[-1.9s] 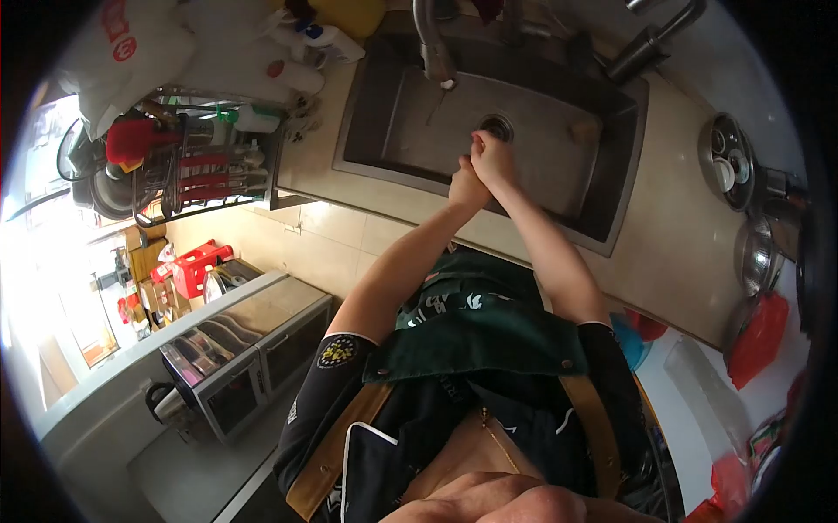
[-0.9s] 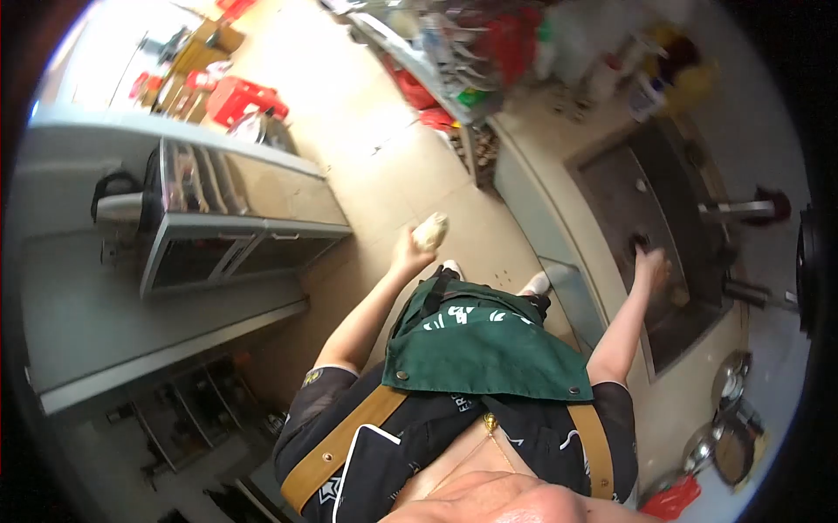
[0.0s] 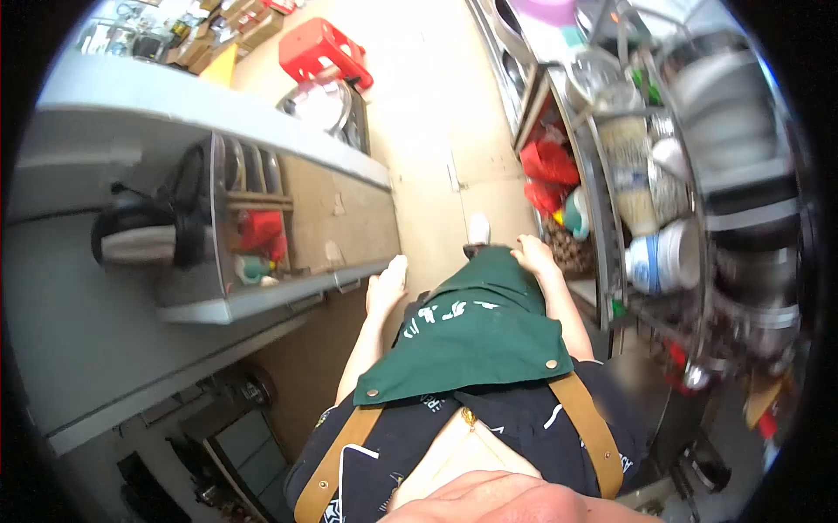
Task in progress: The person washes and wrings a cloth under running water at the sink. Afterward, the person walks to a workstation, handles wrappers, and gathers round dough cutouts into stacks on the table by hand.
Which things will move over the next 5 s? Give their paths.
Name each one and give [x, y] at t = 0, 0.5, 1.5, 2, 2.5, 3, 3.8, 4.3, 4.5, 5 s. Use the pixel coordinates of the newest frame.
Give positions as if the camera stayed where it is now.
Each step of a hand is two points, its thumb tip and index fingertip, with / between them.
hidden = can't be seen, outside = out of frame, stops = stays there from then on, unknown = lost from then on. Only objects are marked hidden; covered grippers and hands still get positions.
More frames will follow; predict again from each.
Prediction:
cream cloth: [398, 268] [388, 125] outside outside outside outside outside outside outside [184, 27]
left hand: [405, 293]/[385, 276] [392, 262]/[375, 250] outside outside outside outside outside outside outside [182, 33]/[182, 32]
right hand: [513, 253]/[520, 239] [448, 105]/[452, 96] outside outside outside outside outside outside outside [186, 22]/[184, 25]

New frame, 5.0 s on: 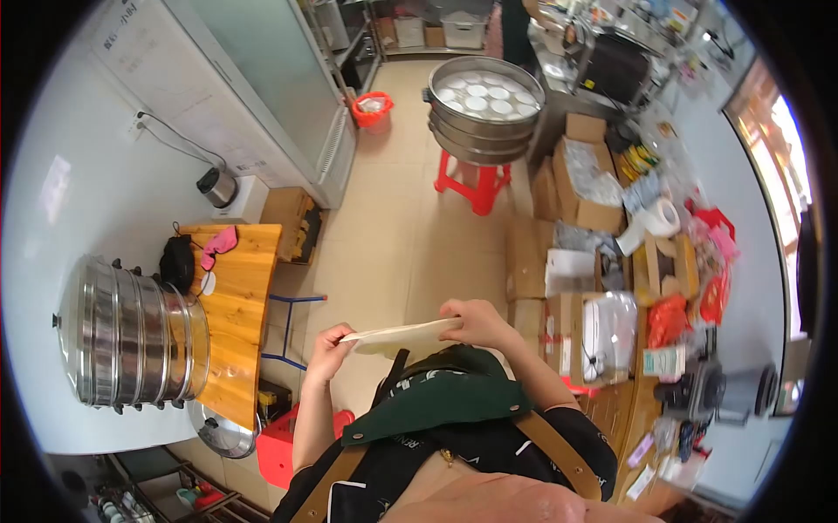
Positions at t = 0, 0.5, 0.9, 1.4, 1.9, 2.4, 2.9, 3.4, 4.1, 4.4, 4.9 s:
cream cloth: [399, 336] [331, 209] [307, 136] [349, 85] [375, 50] [408, 2] [437, 15] [459, 7] [484, 1] outside outside
left hand: [356, 339]/[357, 342] [262, 198]/[267, 209] [322, 127]/[319, 132] [338, 58]/[337, 64] [357, 26]/[357, 30] outside [403, 10]/[404, 11] [439, 2]/[440, 3] outside/[483, 2] outside/[496, 1] outside
right hand: [445, 330]/[445, 315] [420, 186]/[421, 185] [360, 107]/[359, 102] [372, 105]/[371, 105] [410, 71]/[412, 73] [444, 3]/[443, 1] [459, 26]/[458, 28] [483, 12]/[483, 12] [485, 1]/[489, 2] [495, 1]/[500, 1] outside

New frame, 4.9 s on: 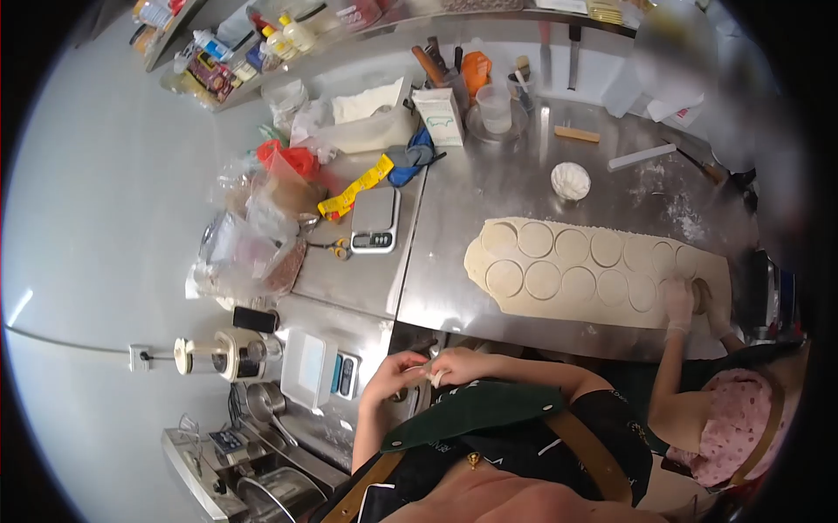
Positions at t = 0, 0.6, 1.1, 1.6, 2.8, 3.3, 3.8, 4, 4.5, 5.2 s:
cream cloth: [431, 374] [452, 329] [428, 352] [431, 359] [431, 373] [365, 345] [359, 306] [375, 306] [371, 307] [364, 299]
left hand: [422, 368]/[423, 359] [409, 335]/[430, 331] [415, 339]/[426, 341] [423, 372]/[430, 361] [400, 378]/[399, 342] [344, 367]/[340, 343] [343, 305]/[344, 287] [362, 309]/[360, 281] [356, 292]/[355, 284] [414, 282]/[400, 263]
right hand: [441, 383]/[435, 377] [484, 309]/[479, 303] [455, 364]/[463, 325] [440, 376]/[449, 356] [485, 379]/[477, 361] [452, 326]/[440, 310] [464, 315]/[463, 308] [476, 330]/[480, 317] [492, 335]/[499, 319] [549, 206]/[578, 166]

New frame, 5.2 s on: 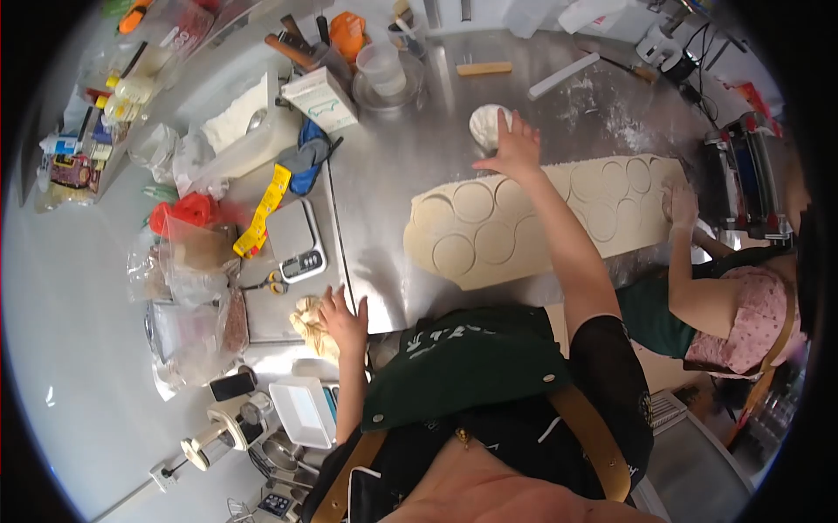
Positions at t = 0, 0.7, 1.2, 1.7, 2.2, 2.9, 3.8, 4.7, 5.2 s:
small bowl of flour: [490, 127] [493, 116] [551, 43] [556, 47] stops
left hand: [362, 301]/[340, 288] [392, 295]/[379, 287] [401, 292]/[390, 283] [406, 292]/[395, 283] [382, 291]/[336, 252] [324, 321]/[305, 307] [356, 327]/[344, 305] [378, 300]/[363, 287] [368, 268]/[363, 260]
right hand: [480, 167]/[502, 113] [492, 138]/[506, 94] [543, 56]/[568, 33] [539, 51]/[572, 33] [461, 200]/[473, 160] [398, 331]/[388, 305] [405, 319]/[396, 299] unknown

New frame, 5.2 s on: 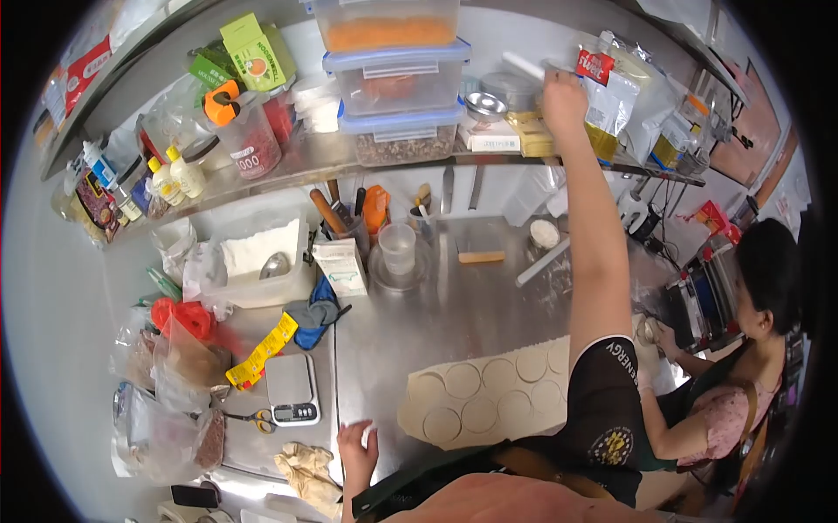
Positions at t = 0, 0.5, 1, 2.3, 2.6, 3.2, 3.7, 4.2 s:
white paper towel: hidden [432, 373] [409, 416] [421, 427] [438, 421] [385, 407] [361, 375] [386, 442]
folded white paper towels: [526, 65] [447, 351] hidden [447, 386] [454, 370] [540, 86] hidden hidden
left hand: [373, 431]/[370, 424] [428, 381]/[413, 357] [382, 426]/[378, 426] [407, 446]/[401, 431] [418, 459]/[413, 456] [385, 425]/[386, 416] [366, 397]/[360, 386] [362, 433]/[369, 431]
right hand: [550, 89]/[551, 81] [463, 390]/[451, 373] [460, 412]/[432, 395] [446, 404]/[437, 390] [460, 378]/[452, 364] [543, 80]/[547, 86] [532, 128]/[544, 113] [402, 420]/[413, 399]

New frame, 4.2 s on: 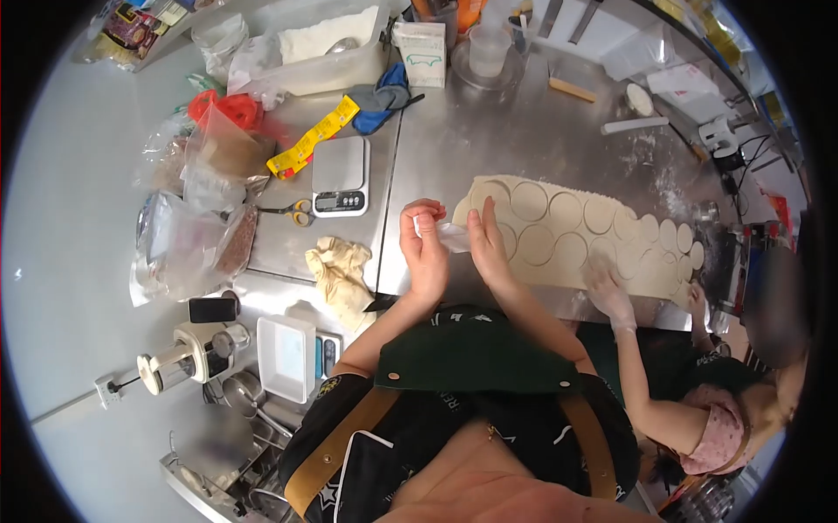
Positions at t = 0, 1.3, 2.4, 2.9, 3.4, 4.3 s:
white paper towel: [448, 235] [408, 240] [439, 233] [431, 215] [430, 215] [501, 232]
left hand: [429, 212]/[435, 213] [442, 265]/[433, 224] [431, 235]/[439, 227] [448, 203]/[449, 185] [453, 193]/[478, 200] [526, 268]/[536, 238]
right hand: [471, 213]/[483, 198] [440, 204]/[432, 226] [446, 224]/[446, 214] [453, 210]/[448, 197] [523, 200]/[468, 193] [496, 183]/[504, 175]

